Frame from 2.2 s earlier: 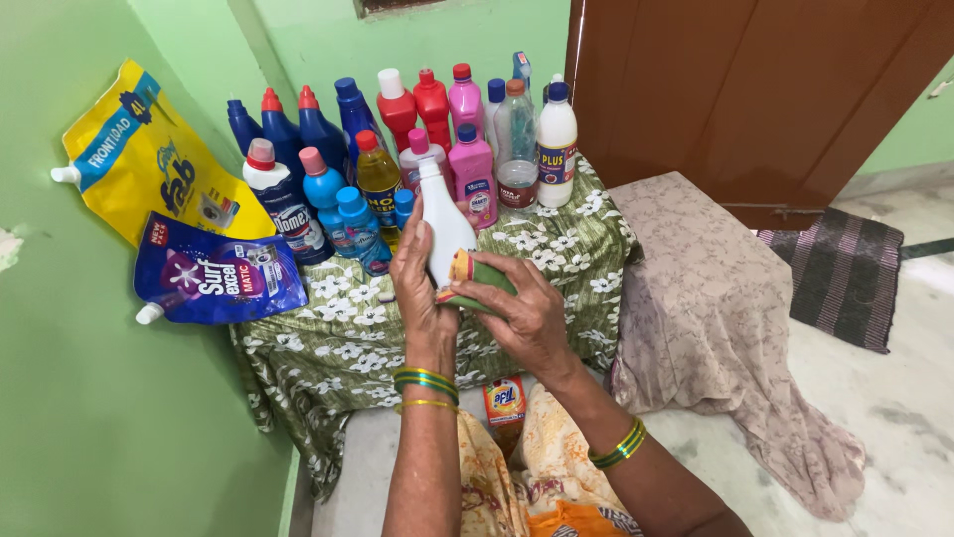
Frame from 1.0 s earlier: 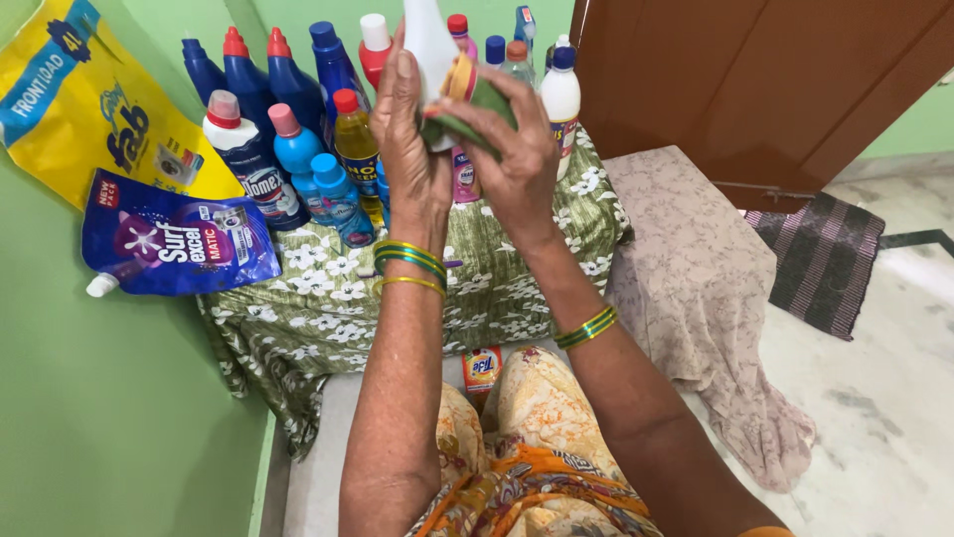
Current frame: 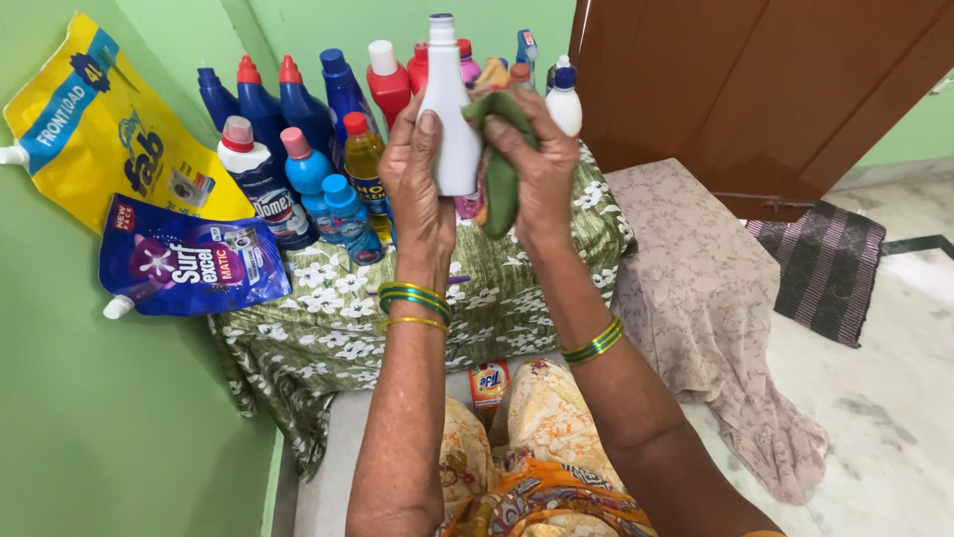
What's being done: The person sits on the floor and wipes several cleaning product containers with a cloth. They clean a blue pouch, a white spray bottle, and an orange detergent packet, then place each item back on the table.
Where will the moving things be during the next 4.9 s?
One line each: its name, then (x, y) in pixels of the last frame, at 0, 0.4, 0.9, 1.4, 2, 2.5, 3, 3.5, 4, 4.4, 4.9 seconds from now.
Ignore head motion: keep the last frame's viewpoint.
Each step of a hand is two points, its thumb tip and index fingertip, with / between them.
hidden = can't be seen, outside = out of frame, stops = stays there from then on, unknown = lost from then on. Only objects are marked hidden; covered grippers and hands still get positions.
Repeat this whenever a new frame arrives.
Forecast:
white plastic bottle: (449, 112) (429, 117) (426, 116) (423, 118) (433, 128) (453, 152) (470, 168) (477, 190) (485, 194) (475, 190) (448, 176)
green cloth with orange border: (496, 149) (478, 195) (468, 216) (464, 207) (465, 172) (489, 133) (510, 120) (515, 129) (516, 138) (507, 142) (488, 158)
left hand: (426, 117)/(428, 89) (403, 121)/(413, 94) (394, 125)/(399, 90) (402, 157)/(421, 103) (410, 163)/(424, 117) (444, 172)/(438, 126) (458, 181)/(464, 150) (443, 177)/(478, 183) (458, 176)/(468, 190) (451, 177)/(458, 189) (447, 180)/(441, 189)
right hand: (494, 125)/(498, 96) (465, 178)/(471, 152) (453, 220)/(455, 193) (446, 218)/(448, 189) (449, 197)/(447, 162) (472, 138)/(479, 100) (481, 110)/(510, 16) (490, 130)/(469, 56) (511, 134)/(481, 66) (492, 143)/(471, 99) (463, 156)/(462, 120)

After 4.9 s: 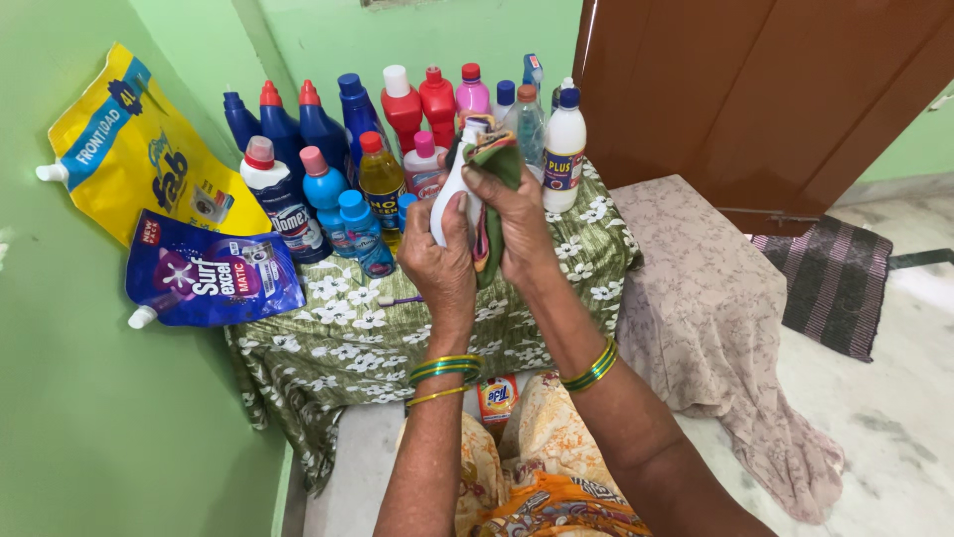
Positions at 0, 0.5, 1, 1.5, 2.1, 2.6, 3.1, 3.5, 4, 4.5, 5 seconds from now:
white plastic bottle: (456, 194) (444, 181) (439, 188) (442, 188) (441, 183) (472, 191) (486, 209) (502, 231) (497, 236) (461, 217) (444, 204)
green cloth with orange border: (493, 176) (481, 193) (482, 228) (479, 252) (470, 250) (492, 212) (521, 191) (538, 194) (530, 202) (502, 227) (463, 261)
left hand: (455, 197)/(449, 206) (428, 201)/(443, 194) (407, 203)/(425, 177) (416, 196)/(407, 158) (426, 216)/(432, 168) (454, 229)/(462, 180) (508, 229)/(484, 188) (488, 227)/(499, 209) (478, 226)/(487, 228) (452, 219)/(452, 215) (434, 223)/(431, 190)
right hand: (470, 175)/(469, 142) (452, 204)/(475, 146) (454, 241)/(477, 185) (459, 266)/(479, 209) (451, 267)/(464, 204) (470, 225)/(502, 153) (491, 190)/(516, 125) (508, 187)/(501, 127) (508, 199)/(486, 144) (470, 234)/(490, 171) (471, 285)/(466, 217)

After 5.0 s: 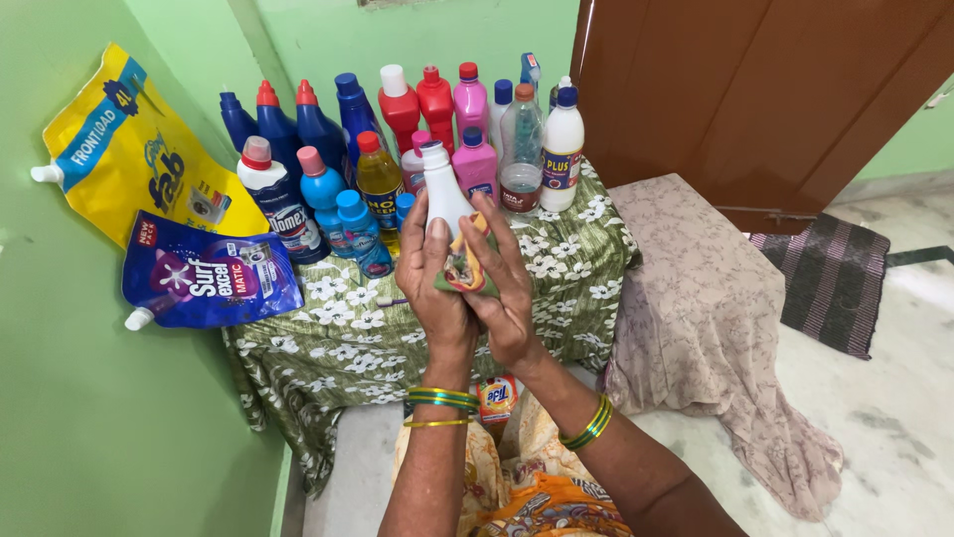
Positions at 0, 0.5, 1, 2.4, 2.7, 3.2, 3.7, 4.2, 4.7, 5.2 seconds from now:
white plastic bottle: (446, 206) (471, 203) (488, 234) (480, 229) (463, 219) (453, 223) (460, 229) (459, 235) (457, 231) (446, 243)
green cloth with orange border: (465, 263) (480, 247) (515, 241) (512, 227) (498, 244) (490, 259) (504, 272) (498, 284) (495, 291) (492, 307)
left hand: (435, 225)/(433, 192) (452, 233)/(458, 195) (472, 242)/(479, 215) (485, 258)/(479, 214) (463, 255)/(463, 212) (434, 252)/(456, 210) (427, 244)/(449, 226) (437, 237)/(438, 210) (469, 258)/(446, 212) (465, 258)/(445, 221)
right hand: (473, 286)/(468, 218) (487, 268)/(477, 204) (508, 232)/(527, 160) (499, 230)/(512, 178) (486, 247)/(503, 200) (478, 274)/(498, 219) (490, 264)/(500, 214) (489, 271)/(487, 238) (488, 273)/(489, 230) (476, 284)/(473, 244)

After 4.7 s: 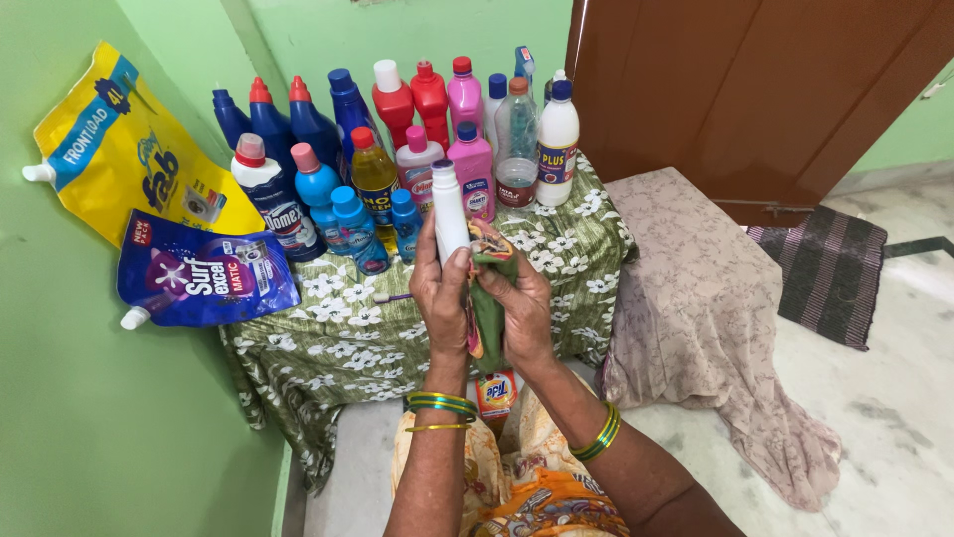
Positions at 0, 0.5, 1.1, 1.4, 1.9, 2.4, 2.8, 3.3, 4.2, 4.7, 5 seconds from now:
white plastic bottle: (450, 227) (439, 239) (457, 251) (431, 243) (467, 262) (474, 266) (479, 270) (465, 266) (426, 255) (450, 270) (459, 276)
green cloth with orange border: (489, 286) (486, 303) (491, 266) (470, 292) (496, 248) (555, 207) (559, 211) (553, 215) (464, 297) (487, 269) (492, 262)
left hand: (462, 253)/(439, 208) (458, 254)/(437, 217) (440, 258)/(450, 218) (408, 250)/(433, 220) (449, 264)/(463, 233) (468, 279)/(465, 235) (477, 286)/(471, 239) (457, 283)/(460, 236) (398, 261)/(425, 234) (429, 273)/(443, 238) (441, 269)/(454, 239)
right hand: (482, 268)/(482, 226) (470, 280)/(466, 240) (497, 261)/(477, 225) (488, 298)/(457, 273) (506, 255)/(486, 217) (542, 195)/(553, 153) (548, 200)/(545, 156) (544, 207)/(545, 166) (478, 308)/(446, 286) (494, 272)/(466, 237) (493, 262)/(471, 224)

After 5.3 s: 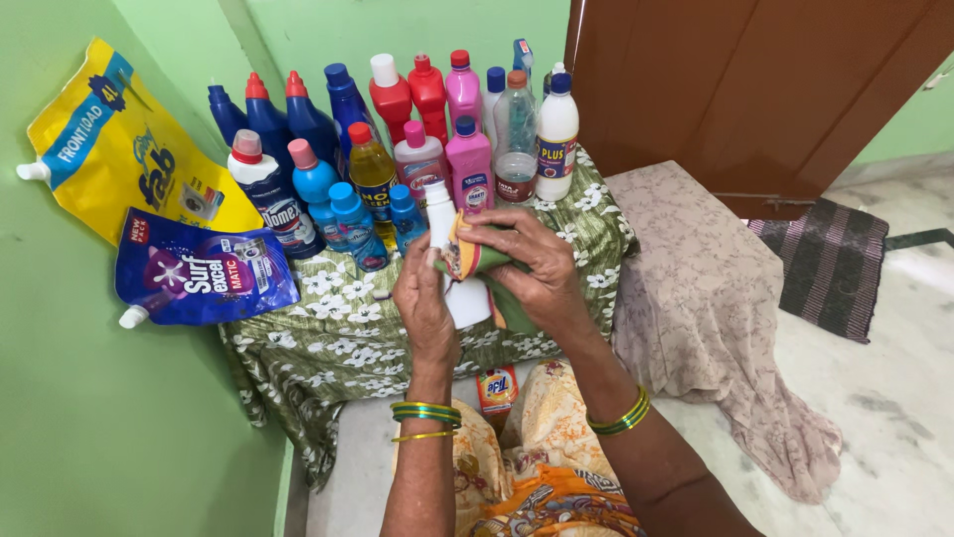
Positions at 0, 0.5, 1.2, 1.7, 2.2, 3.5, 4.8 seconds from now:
white plastic bottle: (455, 265) (424, 254) (452, 258) (435, 243) (443, 250) (451, 241) (486, 290)
green cloth with orange border: (486, 268) (482, 299) (507, 288) (486, 303) (490, 297) (525, 268) (525, 287)
left hand: (429, 256)/(439, 233) (404, 252)/(409, 232) (428, 255)/(435, 234) (436, 258)/(419, 224) (476, 288)/(441, 216) (448, 254)/(435, 223) (477, 277)/(466, 250)
right hand: (486, 271)/(466, 233) (484, 302)/(462, 268) (498, 279)/(487, 244) (477, 299)/(469, 258) (479, 278)/(473, 240) (517, 243)/(510, 212) (492, 278)/(477, 233)

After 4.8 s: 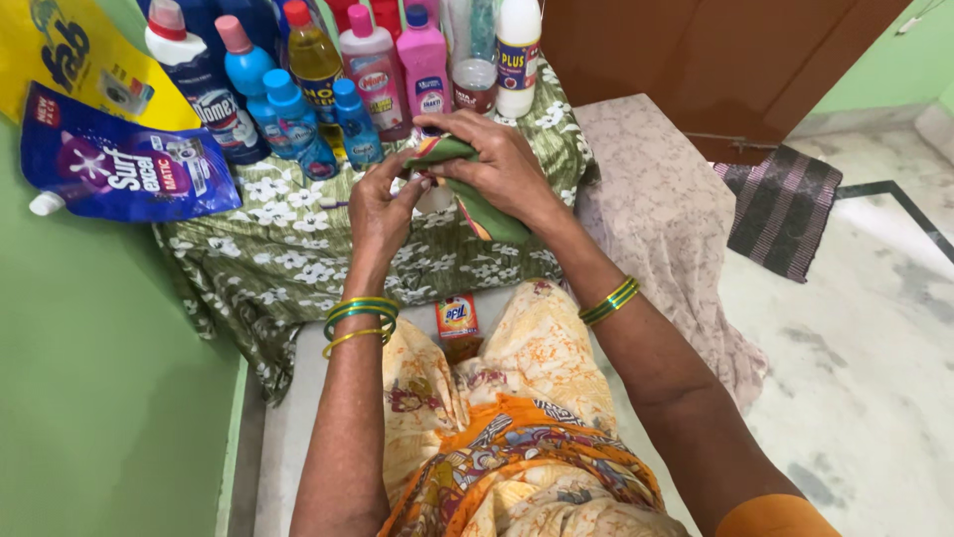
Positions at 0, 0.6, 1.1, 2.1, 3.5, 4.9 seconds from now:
white plastic bottle: (432, 191) (426, 177) (402, 148) (393, 139) (391, 157) (403, 139)
green cloth with orange border: (470, 182) (459, 172) (433, 150) (421, 141) (425, 172) (434, 167)
left hand: (426, 182)/(415, 152) (420, 173)/(409, 147) (395, 184)/(390, 163) (399, 193)/(394, 174) (399, 189)/(402, 175) (411, 170)/(405, 156)
right hand: (435, 171)/(419, 119) (429, 156)/(417, 112) (410, 140)/(399, 106) (403, 135)/(386, 94) (398, 170)/(392, 140) (414, 160)/(418, 130)

